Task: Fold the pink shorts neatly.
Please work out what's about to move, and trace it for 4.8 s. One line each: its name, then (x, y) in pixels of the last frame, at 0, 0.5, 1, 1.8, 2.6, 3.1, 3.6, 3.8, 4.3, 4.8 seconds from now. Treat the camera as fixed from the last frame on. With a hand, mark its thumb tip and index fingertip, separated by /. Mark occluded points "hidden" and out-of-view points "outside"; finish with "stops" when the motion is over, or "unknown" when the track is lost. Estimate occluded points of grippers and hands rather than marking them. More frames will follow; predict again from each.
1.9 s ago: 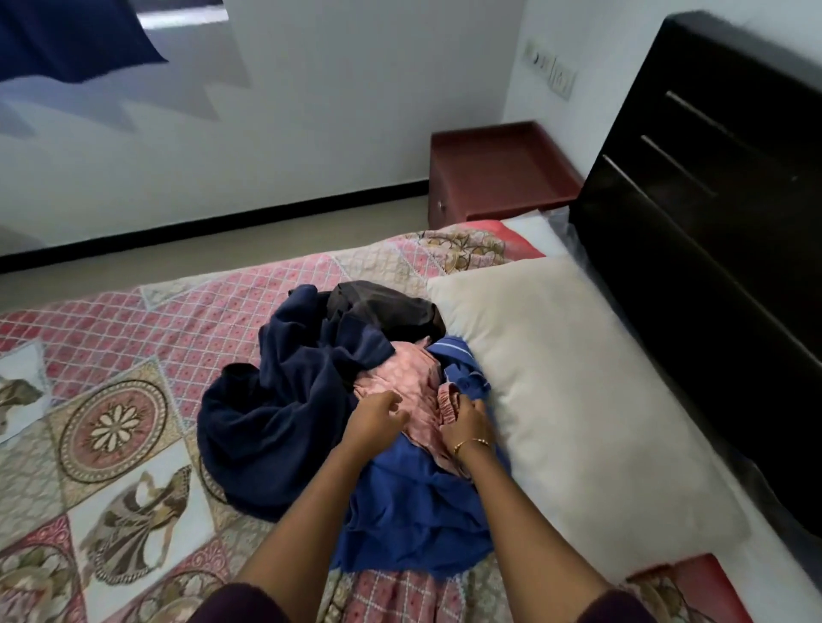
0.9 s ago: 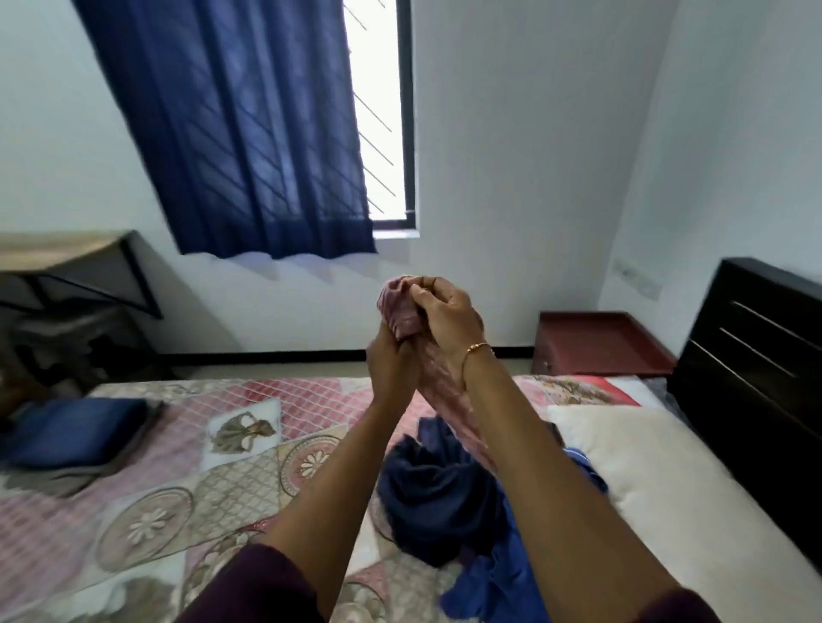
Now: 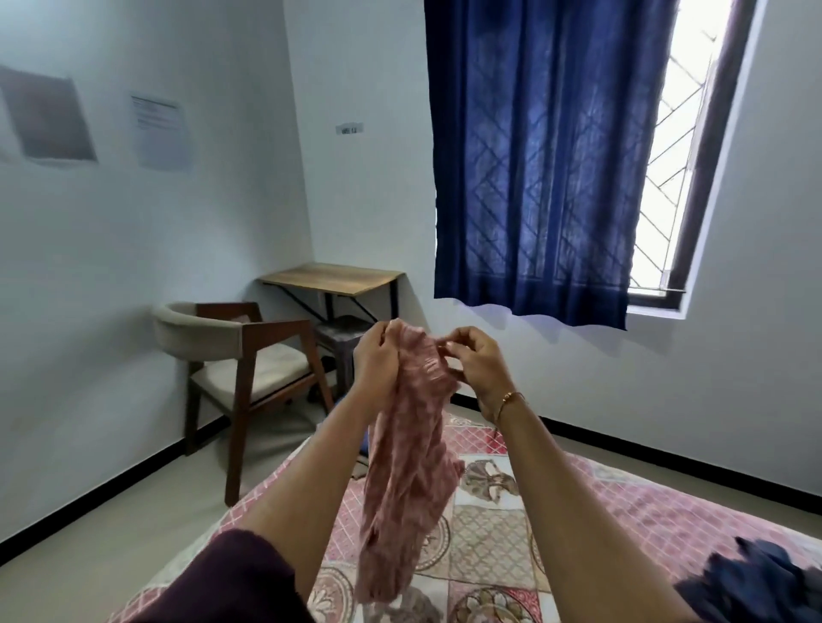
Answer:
pink patterned shorts: (406, 456) (379, 438) (381, 394) (421, 410) (430, 337) (440, 356) (437, 374) (434, 380) (433, 408) (467, 423)
left hand: (389, 321)/(404, 333) (377, 313)/(385, 329) (346, 277)/(356, 289) (363, 287)/(372, 296) (410, 208)/(416, 210) (427, 210)/(461, 231) (440, 233)/(454, 263) (439, 239)/(460, 266) (446, 261)/(464, 281) (464, 290)/(454, 316)
right hand: (448, 346)/(444, 343) (407, 376)/(404, 367) (458, 369)/(469, 376) (530, 346)/(526, 348) (439, 196)/(430, 201) (453, 226)/(441, 231) (485, 270)/(469, 270) (494, 296)/(477, 290) (461, 337)/(465, 318) (509, 326)/(510, 319)

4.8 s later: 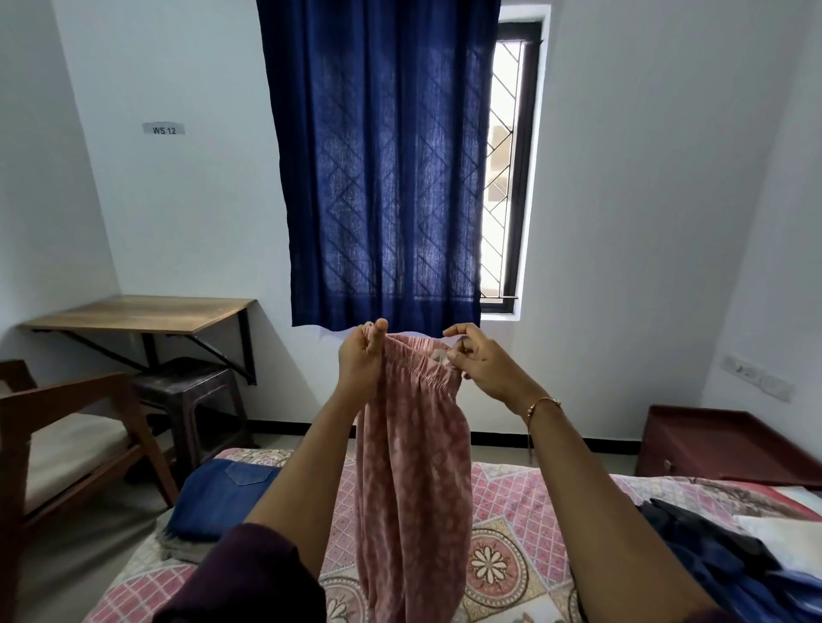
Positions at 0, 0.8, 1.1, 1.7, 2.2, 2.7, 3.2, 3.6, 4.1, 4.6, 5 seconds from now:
pink patterned shorts: (415, 475) (398, 478) (401, 488) (419, 485) (436, 493) (429, 480) (406, 464) (396, 546) outside outside outside
left hand: (385, 316)/(376, 349) (390, 308)/(398, 340) (365, 315)/(379, 347) (400, 332)/(387, 362) (428, 401)/(427, 390) (408, 350)/(411, 348) (341, 291)/(352, 295) (379, 379)/(373, 374) (392, 503)/(391, 504) (427, 533)/(426, 537) (417, 528)/(413, 516)
right hand: (444, 352)/(441, 344) (417, 413)/(419, 415) (436, 387)/(434, 380) (469, 380)/(466, 379) (500, 381)/(489, 381) (474, 372)/(485, 366) (432, 308)/(433, 309) (437, 409)/(438, 401) (453, 540)/(451, 523) (457, 554)/(462, 533) (465, 570)/(475, 542)

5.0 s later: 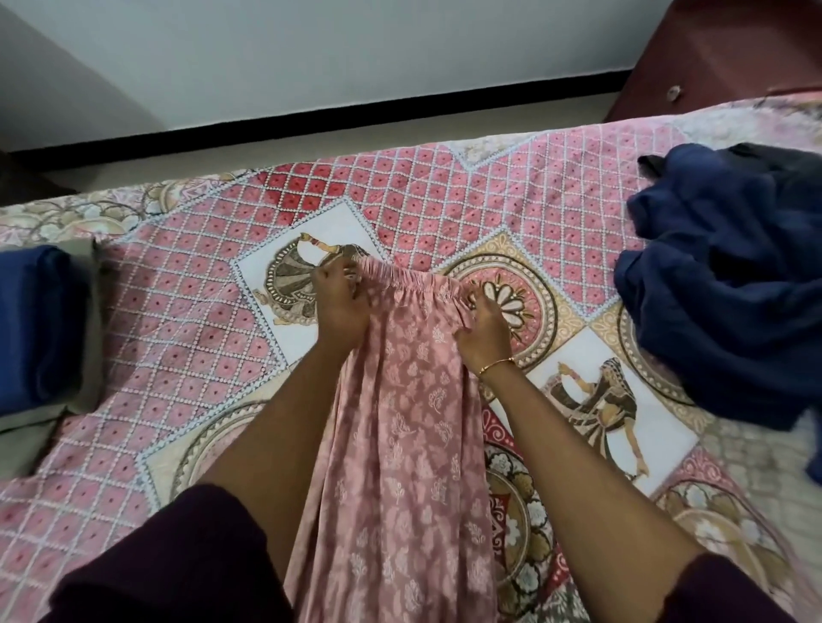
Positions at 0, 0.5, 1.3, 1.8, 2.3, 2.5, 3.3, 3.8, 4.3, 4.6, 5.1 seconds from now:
pink patterned shorts: (405, 450) (396, 466) (396, 466) (390, 466) (388, 465) (392, 478) (396, 443) (395, 435) (397, 425) (401, 393) (407, 376)
left hand: (364, 289)/(351, 269) (334, 462)/(325, 461) outside outside outside outside outside outside/(329, 590) outside/(354, 589) (306, 587)/(327, 547) (312, 448)/(310, 418)
right hand: (460, 329)/(470, 283) (384, 518)/(376, 481) outside outside outside outside outside (384, 609)/(422, 573) outside/(391, 603) (434, 587)/(446, 547) (466, 479)/(489, 460)

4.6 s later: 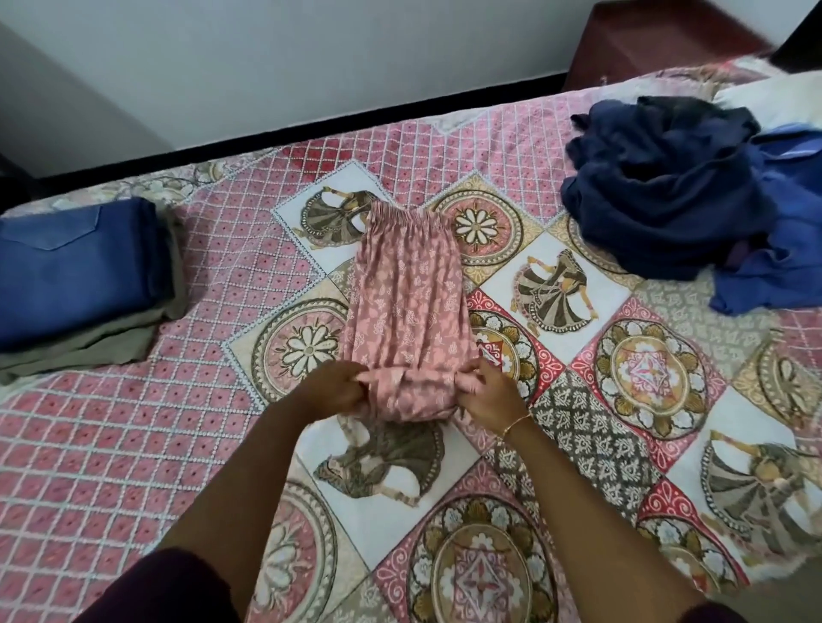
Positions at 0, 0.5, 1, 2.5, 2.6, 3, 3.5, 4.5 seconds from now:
pink patterned shorts: (410, 315) (413, 298) (411, 295) (408, 252) (408, 249) (387, 277) (190, 373) (88, 409)
left hand: (366, 385)/(374, 375) (353, 323)/(348, 306) (390, 339)/(369, 311) (363, 195)/(370, 232) (383, 206)/(374, 236) (350, 233)/(354, 261) (96, 363)/(134, 364) outside
right hand: (454, 388)/(459, 365) (468, 334)/(483, 324) (442, 334)/(476, 302) (469, 212)/(473, 230) (464, 209)/(474, 226) (414, 259)/(420, 257) (217, 348)/(226, 337) (154, 360)/(159, 368)

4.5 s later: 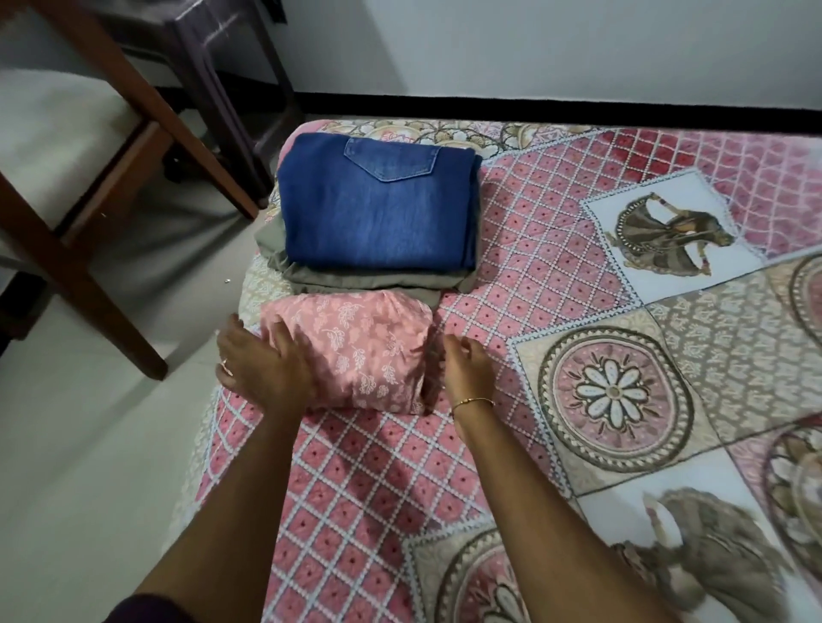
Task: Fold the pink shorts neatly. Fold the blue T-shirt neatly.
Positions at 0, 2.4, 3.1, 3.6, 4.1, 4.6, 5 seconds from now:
pink patterned shorts: (356, 351) hidden (333, 349) stops

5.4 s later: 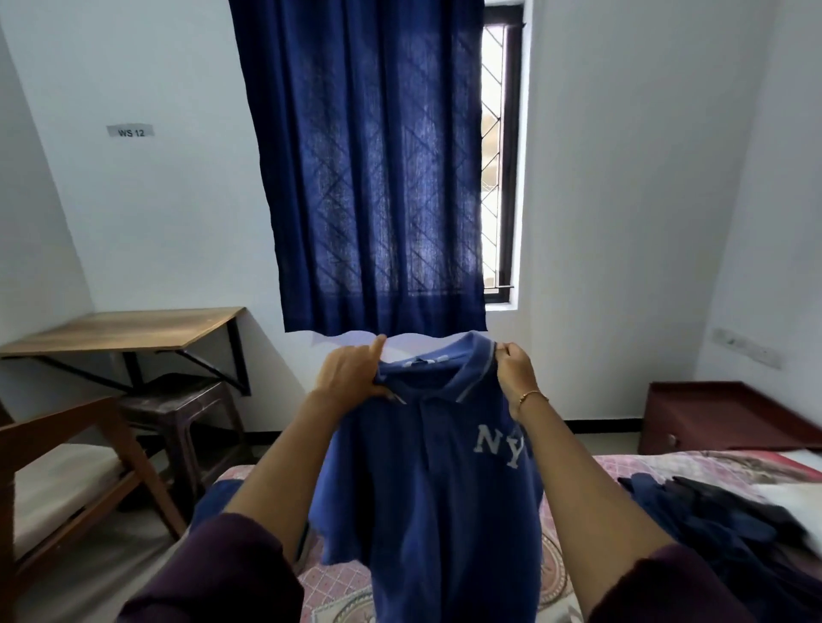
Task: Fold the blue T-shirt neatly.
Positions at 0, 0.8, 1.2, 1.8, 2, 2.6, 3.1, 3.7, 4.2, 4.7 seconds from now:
blue NY polo T-shirt: (439, 495) (428, 447) (425, 485) outside outside (393, 530) (391, 446) (378, 493) outside outside
left hand: (394, 392)/(376, 341) (384, 313)/(390, 322) (376, 333)/(370, 335) (372, 574)/(370, 562) (396, 541)/(402, 530) (424, 439)/(410, 430) (397, 340)/(395, 347) (323, 358)/(328, 372) (274, 415)/(274, 479) (328, 523)/(333, 542)
right hand: (493, 342)/(486, 355) (449, 309)/(444, 317) (462, 341)/(468, 346) (478, 575)/(482, 578) (451, 534)/(449, 532) (416, 413)/(406, 418) (383, 370)/(390, 385) (464, 372)/(457, 401) (464, 444)/(441, 466) (504, 553)/(506, 575)

